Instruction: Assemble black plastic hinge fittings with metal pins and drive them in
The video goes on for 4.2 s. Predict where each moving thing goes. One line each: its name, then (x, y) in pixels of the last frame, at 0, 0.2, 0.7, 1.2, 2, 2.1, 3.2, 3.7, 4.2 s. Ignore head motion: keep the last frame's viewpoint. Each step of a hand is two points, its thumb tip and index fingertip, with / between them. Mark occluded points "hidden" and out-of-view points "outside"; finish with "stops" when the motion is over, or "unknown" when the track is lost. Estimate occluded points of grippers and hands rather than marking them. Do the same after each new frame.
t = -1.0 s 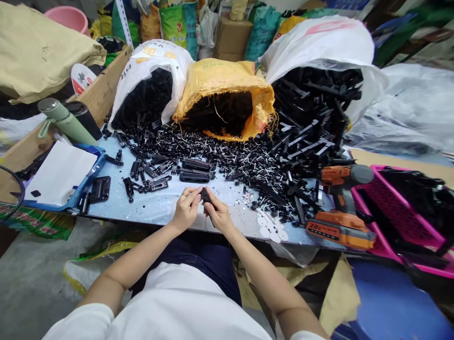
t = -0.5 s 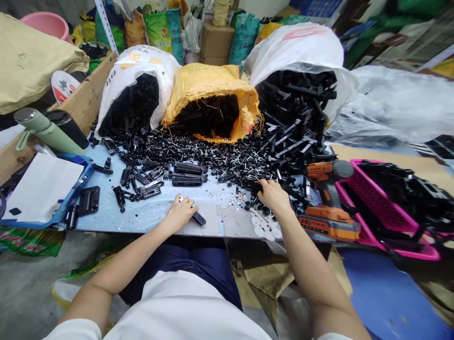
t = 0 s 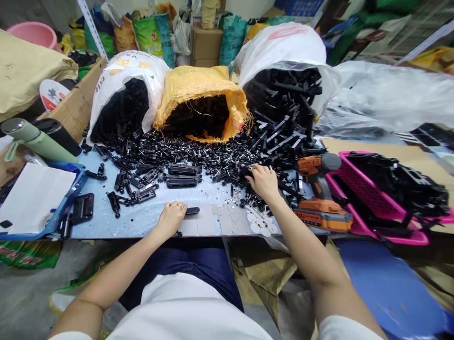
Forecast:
black plastic hinge body: (189, 212) (191, 210) (188, 214) (177, 214) (176, 214) (175, 214) (197, 214) stops
black plastic hinge arm: hidden hidden (273, 150) (213, 214) (209, 218) (209, 219) (224, 220) (224, 220) (219, 223)
black plastic hinge body: (248, 172) (243, 154) (236, 156) stops
left hand: (183, 212)/(186, 207) (184, 212)/(186, 207) (188, 213)/(189, 202) (199, 204)/(200, 202) (195, 226)/(191, 212) (195, 226)/(191, 213) (224, 168)/(224, 169) (212, 170)/(211, 168) (212, 179)/(214, 181)
right hand: (247, 175)/(248, 170) (253, 151)/(255, 145) (263, 154)/(263, 150) (211, 219)/(209, 210) (205, 223)/(207, 217) (206, 223)/(207, 216) (241, 170)/(238, 167) (212, 210)/(214, 211) (211, 227)/(209, 213)

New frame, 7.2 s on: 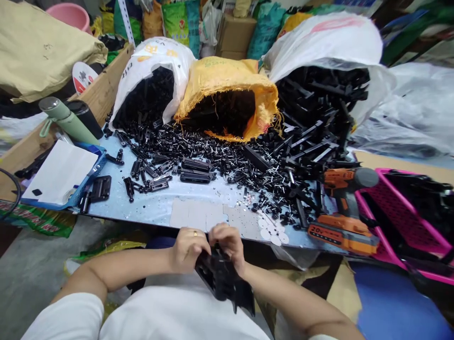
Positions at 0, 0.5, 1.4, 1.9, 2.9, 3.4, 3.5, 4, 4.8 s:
black plastic hinge body: (207, 269) (192, 190) (194, 187) stops
black plastic hinge body: (256, 158) (254, 159) (225, 188) (211, 205) (211, 216) (205, 211) (205, 211) (199, 209) (194, 210)
black plastic hinge arm: hidden hidden hidden hidden hidden (290, 175) (253, 196) (234, 232) (239, 221)
left hand: (199, 255)/(214, 259) (210, 196)/(207, 179) (192, 195)/(194, 192) (201, 204)/(205, 194) (201, 217)/(213, 209) (210, 196)/(210, 186) (207, 184)/(210, 183) (212, 212)/(216, 205) (218, 226)/(213, 212)
right hand: (232, 256)/(214, 246) (247, 168)/(247, 154) (223, 193)/(223, 178) (212, 206)/(208, 191) (278, 168)/(278, 162) (274, 174)/(282, 167) (256, 193)/(264, 184) (225, 230)/(228, 226) (225, 222)/(230, 219)

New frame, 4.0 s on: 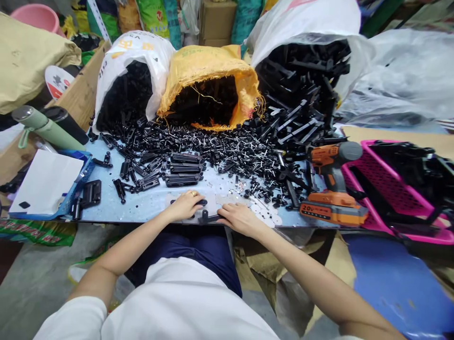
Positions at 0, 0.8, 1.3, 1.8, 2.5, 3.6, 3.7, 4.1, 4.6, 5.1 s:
black plastic hinge body: (190, 202) (186, 204) (206, 204) (206, 204) (200, 204) (204, 205) (204, 206) (196, 212) (187, 262) (185, 201)
black plastic hinge arm: (216, 218) (218, 207) (232, 212) (232, 212) (232, 212) (222, 211) (220, 214) (209, 217) (173, 267) (182, 201)
left hand: (202, 203)/(206, 196) (210, 216)/(205, 203) (221, 164)/(221, 166) (218, 165)/(221, 163) (196, 185)/(194, 183) (209, 213)/(209, 200) (210, 210)/(206, 203) (200, 204)/(189, 206) (176, 245)/(184, 254) (194, 212)/(194, 199)
right hand: (217, 219)/(221, 215) (216, 212)/(221, 207) (242, 187)/(240, 183) (245, 156)/(246, 153) (219, 207)/(216, 204) (224, 217)/(234, 209) (224, 218)/(236, 214) (215, 221)/(227, 215) (221, 266)/(215, 254) (198, 169)/(197, 163)

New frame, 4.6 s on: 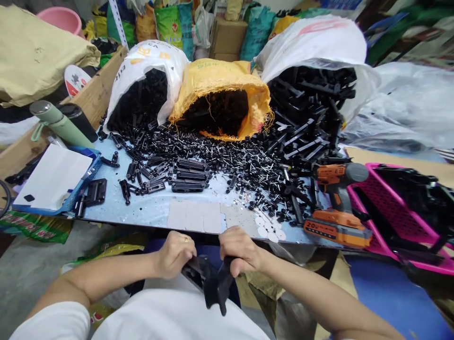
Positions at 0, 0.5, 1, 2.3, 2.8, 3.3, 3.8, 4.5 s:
black plastic hinge body: (197, 271) (192, 207) (186, 196) stops
black plastic hinge arm: (221, 283) (200, 209) hidden hidden hidden hidden hidden hidden
black plastic hinge body: hidden hidden hidden (198, 209) (198, 222) (203, 213) (203, 222) (192, 212)
left hand: (189, 253)/(193, 262) (200, 219)/(201, 206) (169, 168)/(165, 160) (188, 209)/(192, 202) (187, 210)/(191, 201) (196, 212)/(200, 200) (193, 217)/(198, 203) (197, 214)/(199, 208)
right hand: (235, 279)/(224, 265) (208, 176)/(207, 170) (220, 126)/(226, 126) (206, 213)/(204, 202) (199, 223)/(196, 213) (205, 213)/(201, 196) (226, 195)/(223, 183) (295, 202)/(290, 197)

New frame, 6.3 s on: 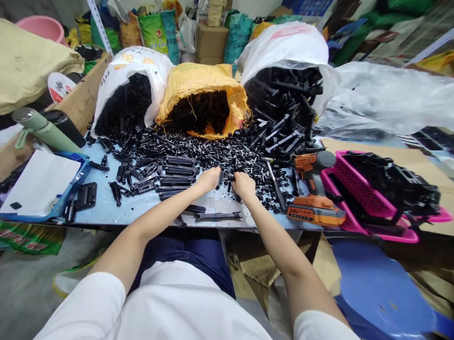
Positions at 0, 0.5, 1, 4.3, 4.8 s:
orange and grey cordless drill: (311, 174) (311, 174) (311, 174) (183, 138) (169, 137)
left hand: (213, 177)/(216, 176) (170, 201)/(172, 199) (177, 210)/(180, 202) (196, 172)/(186, 162) (197, 173)/(186, 162)
right hand: (237, 180)/(237, 178) (219, 192)/(218, 192) (203, 210)/(203, 213) (181, 149)/(183, 146) (172, 151)/(177, 148)

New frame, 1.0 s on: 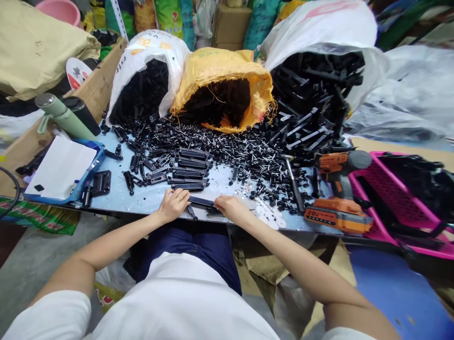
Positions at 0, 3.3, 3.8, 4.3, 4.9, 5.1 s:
orange and grey cordless drill: (340, 175) (203, 129) (189, 128) (185, 139) (180, 158) (176, 163)
left hand: (190, 203)/(193, 195) (210, 166)/(199, 155) (211, 167)/(200, 155) (209, 175)/(198, 164) (207, 187)/(196, 172) (206, 187)/(197, 173)
right hand: (216, 204)/(216, 208) (197, 141)/(199, 137) (188, 142)/(194, 140) (185, 152)/(188, 147) (182, 170)/(182, 165) (179, 177)/(179, 173)

